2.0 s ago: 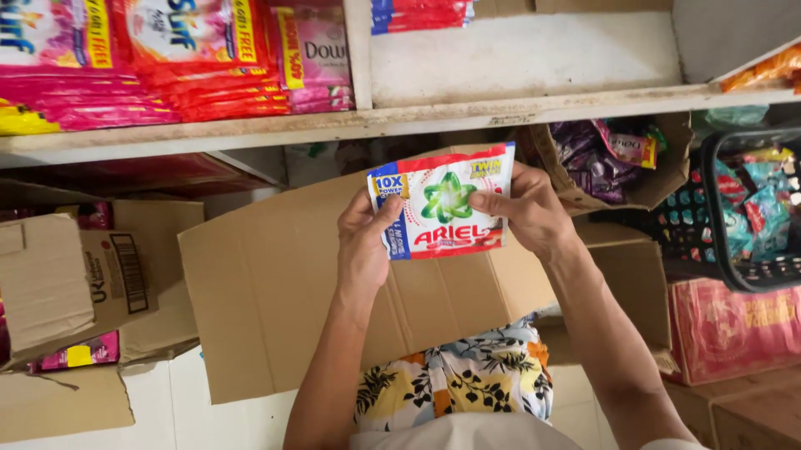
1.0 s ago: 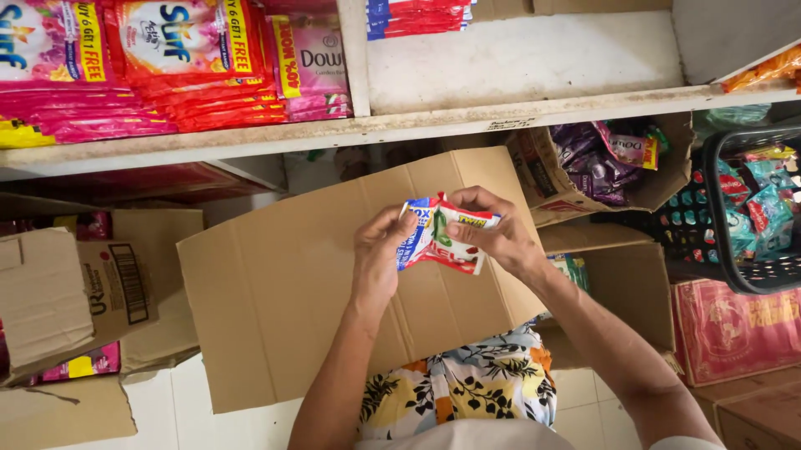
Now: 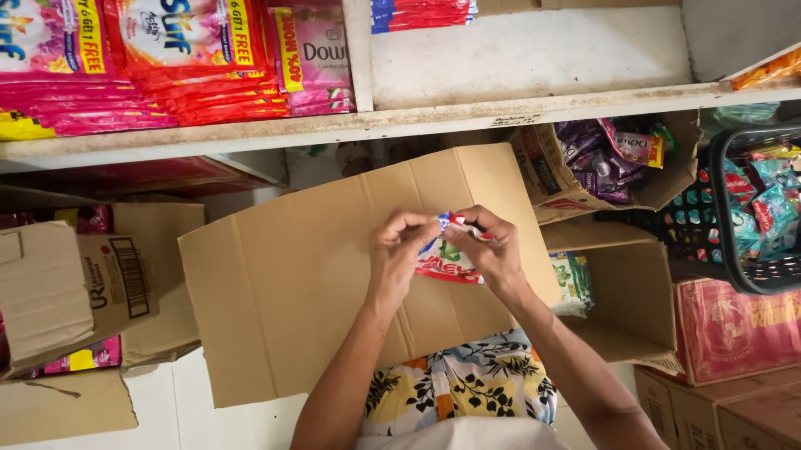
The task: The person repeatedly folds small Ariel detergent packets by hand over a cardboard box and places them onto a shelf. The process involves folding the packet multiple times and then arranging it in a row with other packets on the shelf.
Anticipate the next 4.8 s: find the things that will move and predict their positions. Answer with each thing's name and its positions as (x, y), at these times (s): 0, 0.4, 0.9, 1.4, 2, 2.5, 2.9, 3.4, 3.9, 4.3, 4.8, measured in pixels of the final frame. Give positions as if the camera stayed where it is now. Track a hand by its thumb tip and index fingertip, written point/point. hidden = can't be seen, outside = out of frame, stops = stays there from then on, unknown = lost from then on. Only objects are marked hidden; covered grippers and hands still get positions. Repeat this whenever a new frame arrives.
red and white Ariel detergent packet: (447, 250) (454, 228) (448, 217) (436, 186) (469, 151) (460, 137) (456, 214) (456, 197) (450, 192) (451, 186) (453, 179)
left hand: (437, 228)/(433, 227) (437, 213)/(436, 212) (393, 180)/(389, 174) (399, 184)/(397, 164) (416, 175)/(419, 153) (423, 179)/(425, 148) (426, 239)/(436, 201) (438, 238)/(448, 181) (469, 214)/(454, 167) (475, 209)/(452, 167) (468, 203)/(457, 165)
right hand: (449, 231)/(451, 225) (456, 219)/(459, 210) (478, 182)/(484, 179) (475, 186)/(472, 166) (520, 179)/(522, 149) (526, 171)/(529, 133) (506, 220)/(499, 186) (500, 192)/(520, 154) (506, 188)/(512, 184) (525, 181)/(527, 180) (512, 181)/(518, 165)

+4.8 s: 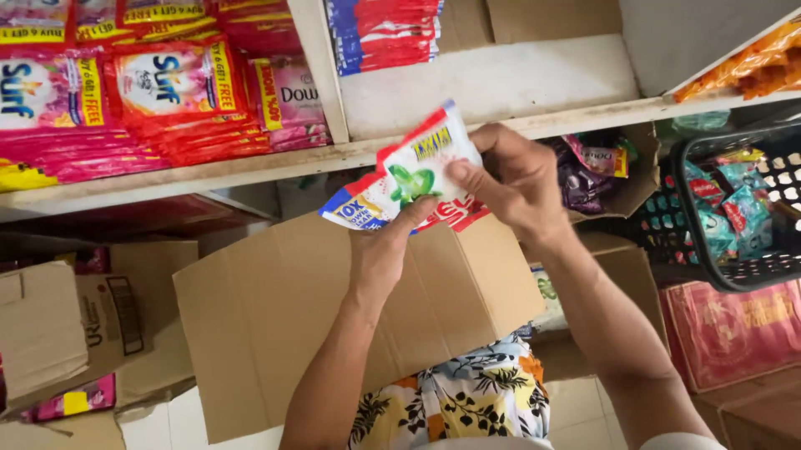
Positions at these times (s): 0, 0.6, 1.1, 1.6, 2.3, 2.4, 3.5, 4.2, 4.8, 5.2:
red and white Ariel detergent packet: (411, 179) (414, 203) (411, 210) (414, 238) (411, 208) (410, 209) (426, 180) (438, 174) outside outside
left hand: (430, 202)/(418, 170) (423, 211)/(411, 189) (421, 213)/(413, 194) (415, 233)/(415, 208) (405, 243)/(401, 204) (408, 244)/(404, 207) (410, 213)/(400, 164) (398, 169)/(405, 150) (419, 38)/outside outside
right hand: (454, 172)/(460, 159) (444, 195)/(450, 177) (440, 199)/(450, 189) (434, 210)/(426, 211) (453, 222)/(447, 181) (446, 224)/(442, 187) (453, 205)/(447, 173) (464, 178)/(460, 156) (506, 30)/outside outside

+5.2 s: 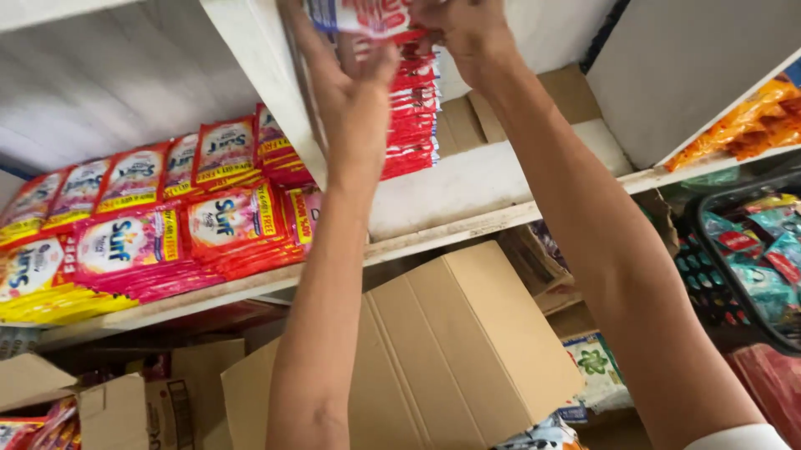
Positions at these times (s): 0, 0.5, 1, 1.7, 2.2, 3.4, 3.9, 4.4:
left hand: (392, 54)/outside (402, 121)/(337, 46) (431, 196)/(390, 137) (481, 316)/(457, 275) (543, 331)/(529, 317) (525, 325)/(530, 320) (532, 340)/(536, 338) (530, 337)/(536, 336)
right hand: (418, 7)/(419, 2) (412, 64)/(408, 15) (392, 106)/(378, 33) (553, 318)/(570, 284) (561, 366)/(548, 370) (570, 409)/(561, 415) (574, 402)/(590, 387) (579, 399)/(597, 392)

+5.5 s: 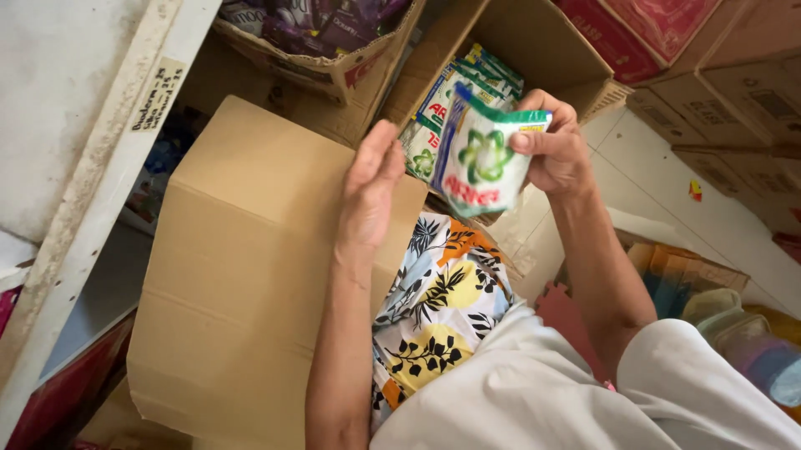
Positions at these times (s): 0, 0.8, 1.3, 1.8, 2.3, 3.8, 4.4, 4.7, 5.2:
green and white Ariel detergent packet: (486, 156) (343, 246) outside outside (137, 436) outside outside outside outside
left hand: (395, 155)/(387, 124) (366, 171)/(359, 154) (294, 302)/(290, 289) (269, 268)/(266, 257) (272, 278)/(264, 267) (271, 283)/(263, 284) (278, 281)/(271, 279) (271, 279)/(261, 278) (256, 293)/(249, 291)
right hand: (514, 135)/(523, 118) (471, 131)/(467, 119) (423, 248)/(397, 241) (354, 225)/(347, 213) (339, 235)/(335, 228) (325, 247)/(324, 245) (304, 278)/(289, 275) (312, 287)/(298, 287) (292, 260)/(287, 251)

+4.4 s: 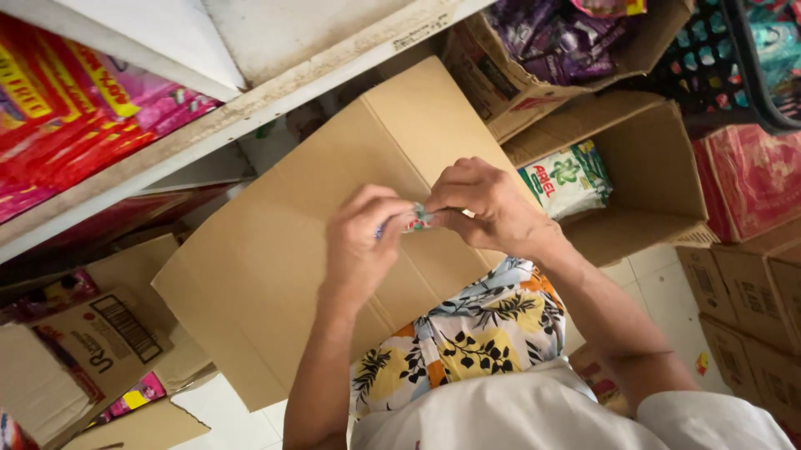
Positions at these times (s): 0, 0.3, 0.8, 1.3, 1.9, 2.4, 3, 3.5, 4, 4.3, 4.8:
green and white Ariel detergent packet: (413, 221) (402, 222) (407, 205) (403, 194) (401, 194) (407, 190) (413, 208) (403, 219) (355, 225) (347, 232) (368, 206)
left hand: (406, 212)/(409, 206) (399, 208)/(396, 201) (383, 212)/(380, 207) (384, 210)/(378, 196) (352, 208)/(360, 185) (394, 238)/(379, 195) (388, 242)/(386, 216) (376, 262)/(368, 224) (346, 266)/(330, 238) (348, 276)/(328, 247) (207, 388)/(194, 379)
right hand: (435, 220)/(431, 210) (435, 231)/(432, 224) (433, 201)/(434, 191) (440, 191)/(431, 155) (450, 181)/(439, 160) (435, 204)/(429, 180) (442, 216)/(441, 224) (432, 238)/(425, 240) (391, 239)/(378, 220) (382, 241)/(345, 221) (386, 199)/(375, 193)

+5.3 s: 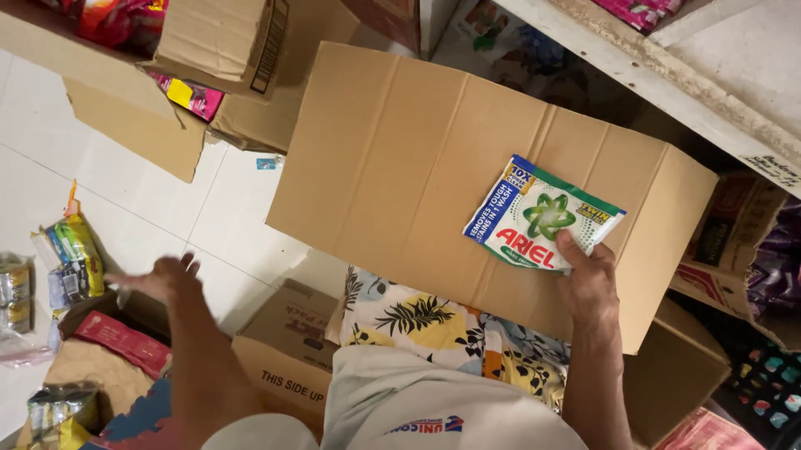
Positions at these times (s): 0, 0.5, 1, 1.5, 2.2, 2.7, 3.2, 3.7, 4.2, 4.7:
green and white Ariel detergent packet: (543, 219) (542, 222) (544, 222) (553, 211) (557, 209) (557, 230) (525, 232) (551, 214) (675, 220) (758, 214)
left hand: (148, 246)/(130, 243) (76, 342)/(140, 312) (103, 312)/(125, 315) (309, 256)/(329, 263) (457, 240)/(477, 193) (508, 214)/(521, 195) (499, 217)/(507, 201) (523, 183)/(537, 180) (636, 228)/(656, 175) (693, 227)/(724, 164)
right hand: (566, 235)/(558, 225) (565, 241)/(559, 229) (564, 240)/(556, 231) (579, 230)/(572, 211) (582, 229)/(574, 207) (599, 265)/(591, 240) (587, 232)/(569, 220) (580, 257)/(590, 227) (690, 263)/(706, 239) (756, 259)/(778, 237)

